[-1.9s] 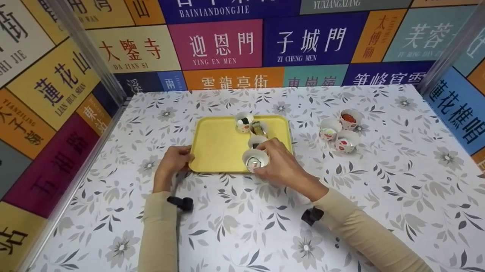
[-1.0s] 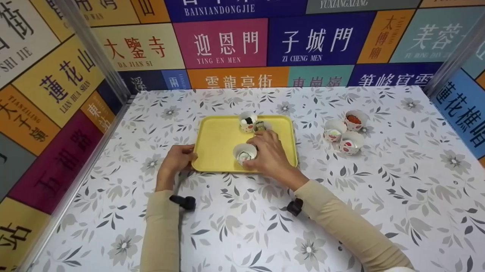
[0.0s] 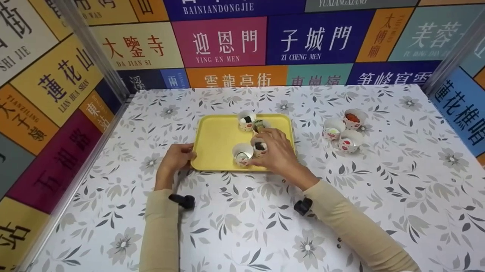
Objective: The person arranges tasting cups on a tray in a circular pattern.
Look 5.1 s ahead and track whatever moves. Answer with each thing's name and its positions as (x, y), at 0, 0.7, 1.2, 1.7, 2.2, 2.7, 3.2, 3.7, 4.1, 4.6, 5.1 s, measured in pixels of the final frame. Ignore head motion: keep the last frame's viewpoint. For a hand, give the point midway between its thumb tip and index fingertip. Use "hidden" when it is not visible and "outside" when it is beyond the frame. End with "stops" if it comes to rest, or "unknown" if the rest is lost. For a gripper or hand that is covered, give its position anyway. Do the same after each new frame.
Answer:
paper cup with red-dotted white item: (349, 142) (349, 142) (349, 142) (349, 142) (349, 140) (349, 140) (348, 142) (343, 144) (332, 142) (308, 137) (280, 132)
right hand: (256, 148) (299, 132) (330, 125) (346, 123) (350, 128) (352, 130) (354, 131) (348, 135) (337, 133) (312, 130) (284, 125)

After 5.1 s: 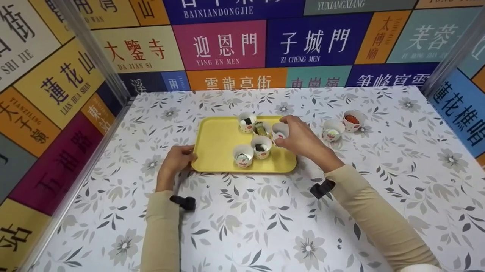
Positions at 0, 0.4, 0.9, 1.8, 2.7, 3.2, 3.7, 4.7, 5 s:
paper cup with red-dotted white item: (280, 133) (266, 125) (247, 124) (228, 140) (227, 145) stops
right hand: (284, 126) (270, 120) (248, 119) (228, 136) (230, 136) (247, 124) (274, 115) (327, 118) (333, 120)

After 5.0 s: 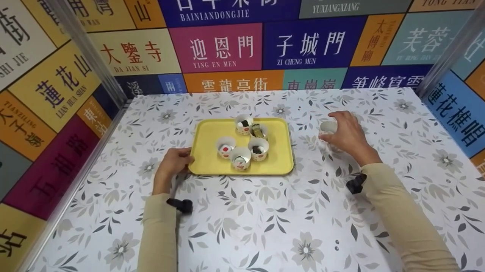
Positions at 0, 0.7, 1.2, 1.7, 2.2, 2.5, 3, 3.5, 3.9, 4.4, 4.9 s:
paper cup with pale green contents: (327, 129) (326, 130) (323, 132) (307, 124) (285, 119) (272, 117) (250, 117) (229, 121) (223, 124) (221, 129) (218, 133)
right hand: (329, 122) (330, 125) (326, 125) (310, 119) (288, 115) (275, 112) (254, 112) (232, 116) (227, 119) (223, 124) (220, 127)

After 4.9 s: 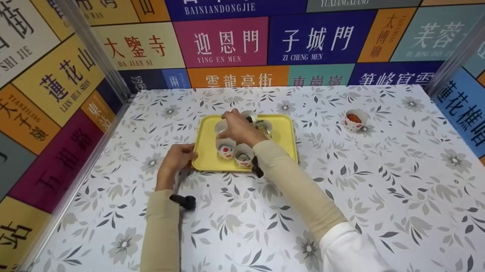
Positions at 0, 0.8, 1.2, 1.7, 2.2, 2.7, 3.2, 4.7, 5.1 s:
paper cup with red-orange contents: (355, 120) (355, 120) (355, 120) (355, 120) (355, 120) (355, 120) (355, 120) (350, 113) (334, 107)
right hand: (224, 124) (237, 115) (253, 109) (280, 104) (308, 106) (336, 107) (352, 110) (354, 106) (336, 101)

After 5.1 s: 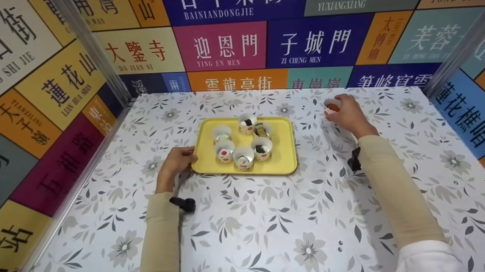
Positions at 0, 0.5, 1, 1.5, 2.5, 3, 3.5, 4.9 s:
paper cup with red-orange contents: (332, 110) (306, 103) (276, 103) (253, 109) (229, 114) (228, 116) (227, 119) (230, 127)
right hand: (335, 103) (305, 101) (276, 102) (252, 109) (232, 109) (231, 110) (230, 116) (239, 110)

